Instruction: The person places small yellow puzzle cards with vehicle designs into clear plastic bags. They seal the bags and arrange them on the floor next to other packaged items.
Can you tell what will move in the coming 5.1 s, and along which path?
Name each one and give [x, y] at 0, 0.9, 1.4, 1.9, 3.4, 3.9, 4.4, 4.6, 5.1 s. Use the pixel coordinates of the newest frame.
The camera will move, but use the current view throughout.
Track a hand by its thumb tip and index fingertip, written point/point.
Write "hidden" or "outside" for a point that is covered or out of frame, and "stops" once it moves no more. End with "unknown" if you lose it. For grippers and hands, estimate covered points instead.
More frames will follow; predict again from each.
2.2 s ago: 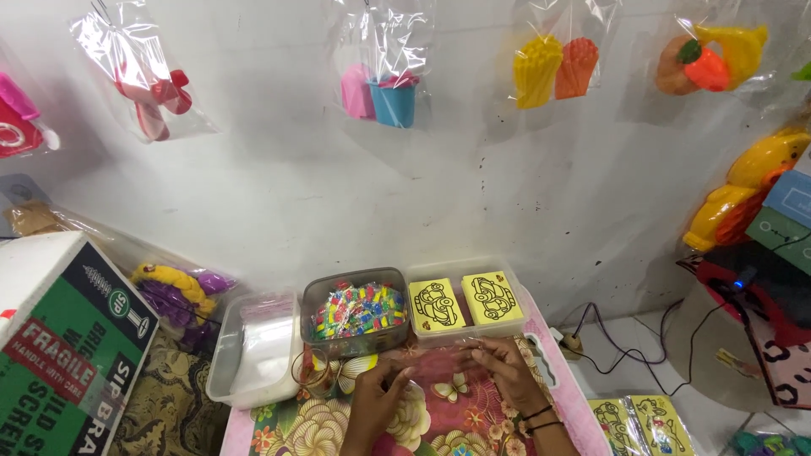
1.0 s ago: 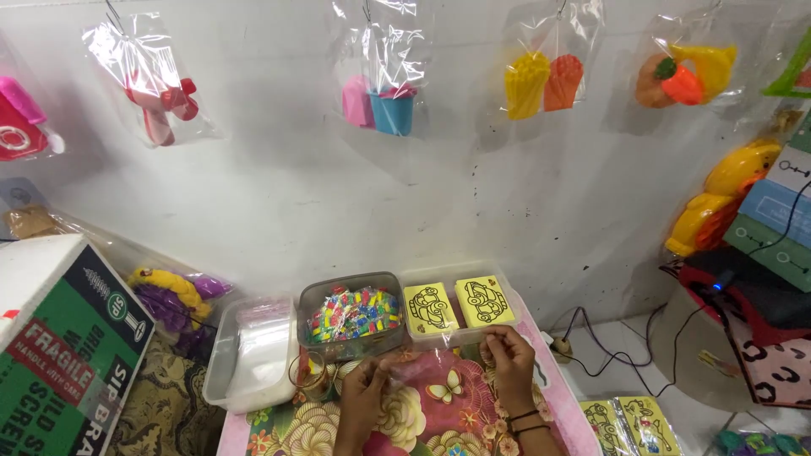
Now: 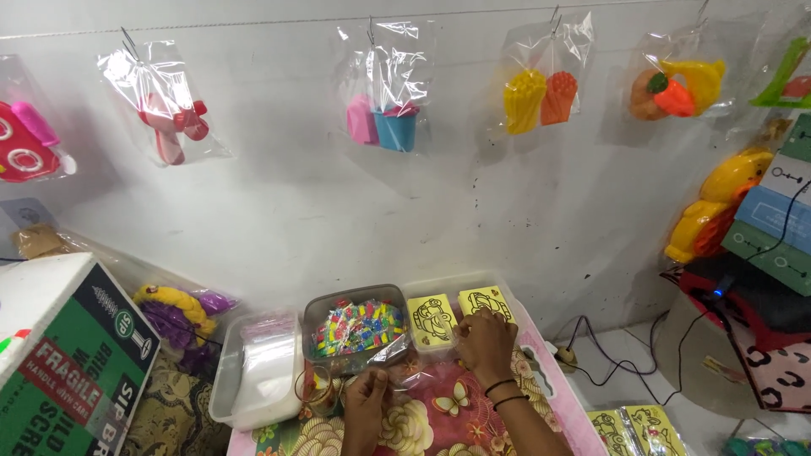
yellow card with car drawing: [432, 320] [434, 321] [438, 314] [490, 307] [489, 338] [487, 341] [482, 344] [482, 344] [456, 358]
right hand: [458, 331]/[463, 341] [459, 336]/[460, 342] [458, 332]/[464, 341] [502, 338]/[508, 331] [493, 361]/[521, 337] [490, 366]/[517, 339] [485, 368]/[512, 339] [485, 368]/[511, 339] [476, 368]/[486, 344]

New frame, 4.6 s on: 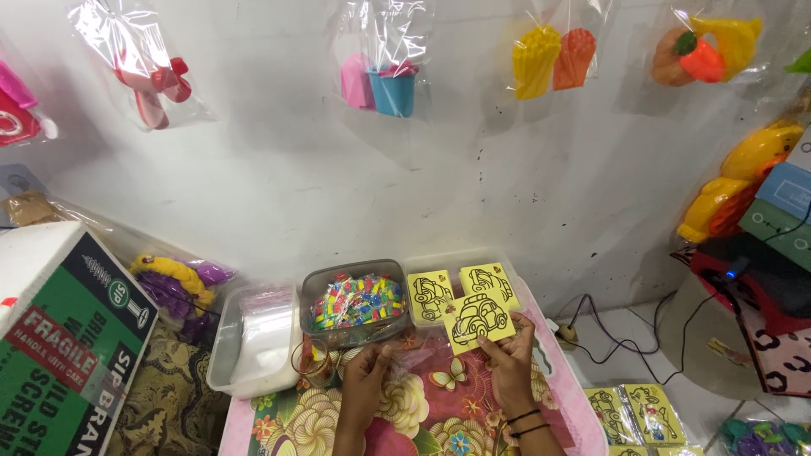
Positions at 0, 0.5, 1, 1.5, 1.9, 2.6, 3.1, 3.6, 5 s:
clear plastic bag: [422, 347] [416, 351] [415, 351] [430, 349] [434, 349] [427, 352] [424, 353] [426, 355] [407, 332]
yellow card with car drawing: [479, 319] [452, 333] [452, 335] [437, 344] [435, 348] [416, 354] [408, 355] [411, 357] [401, 334]
left hand: [388, 350]/[397, 358] [389, 351]/[399, 356] [393, 352]/[398, 362] [403, 364]/[403, 355] [402, 363]/[402, 356] [402, 362]/[402, 353] [403, 361]/[402, 356] [399, 358]/[402, 351] [385, 371]/[382, 335]
right hand: [482, 342]/[510, 314] [472, 343]/[484, 319] [468, 344]/[476, 321] [470, 341]/[468, 335] [458, 350]/[460, 344] [456, 356]/[450, 344] [454, 361]/[444, 344] [455, 357]/[443, 348] [356, 380]/[338, 363]

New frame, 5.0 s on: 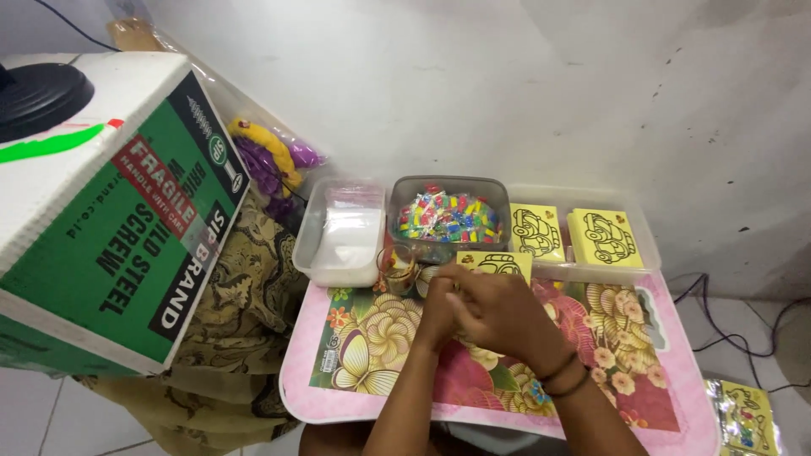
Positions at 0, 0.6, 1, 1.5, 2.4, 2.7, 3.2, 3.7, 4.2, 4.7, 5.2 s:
clear plastic bag: [502, 266] [513, 278] [512, 275] [510, 284] [518, 292] stops
yellow card with car drawing: [494, 266] [507, 278] [507, 275] [495, 283] [498, 290] stops
thin wooden stick: hidden hidden hidden [603, 263] [601, 299] [604, 297] [585, 303] [584, 302] [590, 300] [585, 297] [614, 300]
left hand: [468, 299]/[473, 262] [459, 292]/[466, 272] [466, 284]/[474, 275] [480, 278]/[481, 270] [484, 285]/[487, 278] stops
right hand: [455, 300]/[439, 277] [417, 283]/[406, 280] [405, 280]/[403, 279] [616, 247]/[606, 257] [600, 304]/[597, 305] [608, 304]/[607, 304] [591, 310]/[591, 306] [585, 309]/[585, 308] [591, 309]/[592, 296] [584, 308]/[579, 298] [611, 307]/[617, 302]

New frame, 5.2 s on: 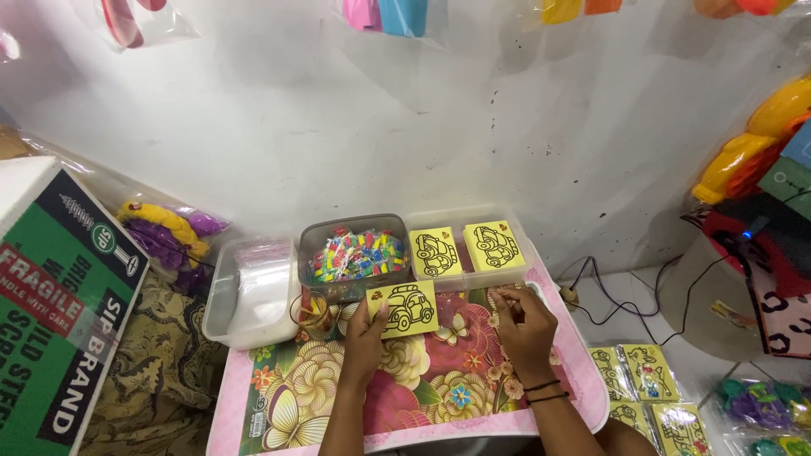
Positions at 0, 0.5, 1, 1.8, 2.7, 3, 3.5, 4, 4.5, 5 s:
clear plastic bag: [421, 308] [422, 308] [421, 308] [431, 315] [437, 321] [436, 320] stops
yellow card with car drawing: [403, 309] [403, 309] [402, 308] [414, 315] [422, 321] [421, 320] stops
thin wooden stick: [495, 293] [492, 295] [487, 295] [472, 301] hidden hidden hidden hidden hidden hidden
left hand: [386, 306]/[392, 296] [387, 306]/[393, 296] [385, 307]/[391, 297] [397, 313]/[403, 308] [415, 332]/[410, 307] stops
right hand: [495, 299]/[498, 294] [490, 299]/[496, 293] [485, 304]/[499, 283] [482, 307]/[485, 299] [451, 331]/[451, 328] [451, 331]/[453, 327] [454, 331]/[451, 327] [452, 331]/[449, 328] [450, 336]/[439, 333] [479, 307]/[472, 310]

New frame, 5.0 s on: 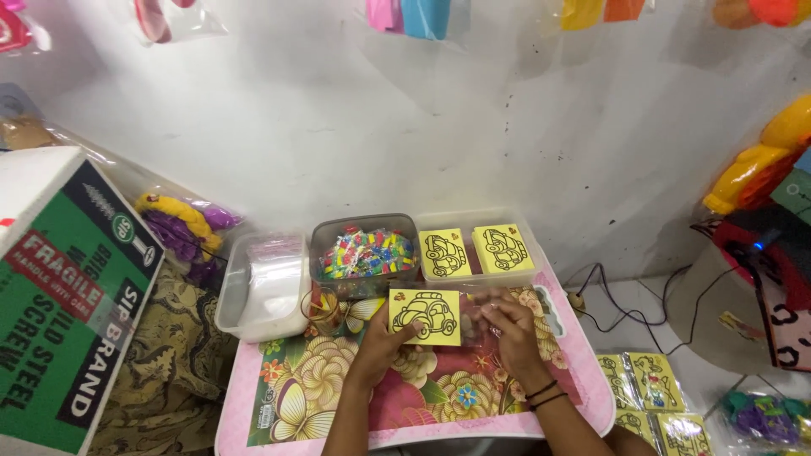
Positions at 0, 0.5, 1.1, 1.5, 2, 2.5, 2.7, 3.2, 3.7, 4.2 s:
clear plastic bag: [440, 317] [434, 317] [433, 319] [430, 317] [427, 307] [428, 307] [429, 307] [430, 308] [437, 319] [450, 330]
yellow card with car drawing: [424, 317] [420, 316] [421, 317] [415, 315] [410, 308] [412, 309] [411, 308] [412, 310] [423, 319] [436, 330]
small multicolored paint strip: hidden hidden [402, 242] [485, 277] [479, 300] [479, 298] [479, 295] [473, 302] [440, 311] [439, 316]
left hand: [420, 327]/[415, 308] [413, 325]/[409, 302] [413, 327]/[408, 301] [409, 325]/[406, 303] [405, 319]/[402, 303] [406, 318]/[403, 303] [406, 318]/[403, 303] [406, 320]/[404, 305] [417, 329]/[414, 308] [428, 345]/[424, 324]
right hand: [488, 309]/[480, 312] [455, 253]/[449, 247] [421, 236]/[421, 223] [509, 276]/[515, 253] [489, 305]/[487, 299] [488, 300]/[488, 291] [498, 299]/[506, 278] [493, 303]/[498, 280] [464, 317]/[471, 290] [458, 322]/[465, 325]

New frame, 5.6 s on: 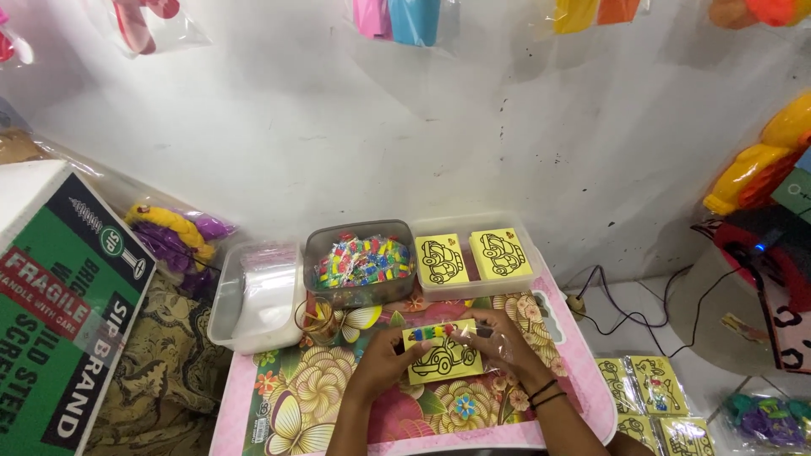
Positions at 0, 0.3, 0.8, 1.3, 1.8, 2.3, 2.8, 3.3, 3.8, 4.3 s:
clear plastic bag: [454, 350] [455, 352] [455, 354] [447, 335] [437, 314] [434, 318] stops
yellow card with car drawing: [442, 351] [443, 353] [445, 355] [443, 337] [437, 317] stops
small multicolored paint strip: [433, 332] [433, 334] [434, 335] [418, 327] stops
left hand: [428, 347]/[422, 354] [428, 347]/[424, 355] [427, 346]/[419, 360] [413, 339]/[410, 321] [420, 343]/[416, 319] [421, 339]/[422, 324] [421, 339]/[422, 323] [420, 338]/[420, 321] [424, 344]/[417, 313] [430, 335]/[419, 314]
right hand: [453, 339]/[452, 334] [450, 339]/[457, 340] [450, 343]/[454, 340] [501, 302]/[475, 298] [458, 334]/[455, 335] [460, 332]/[455, 335] [458, 334]/[455, 334] [457, 346]/[450, 310] stops

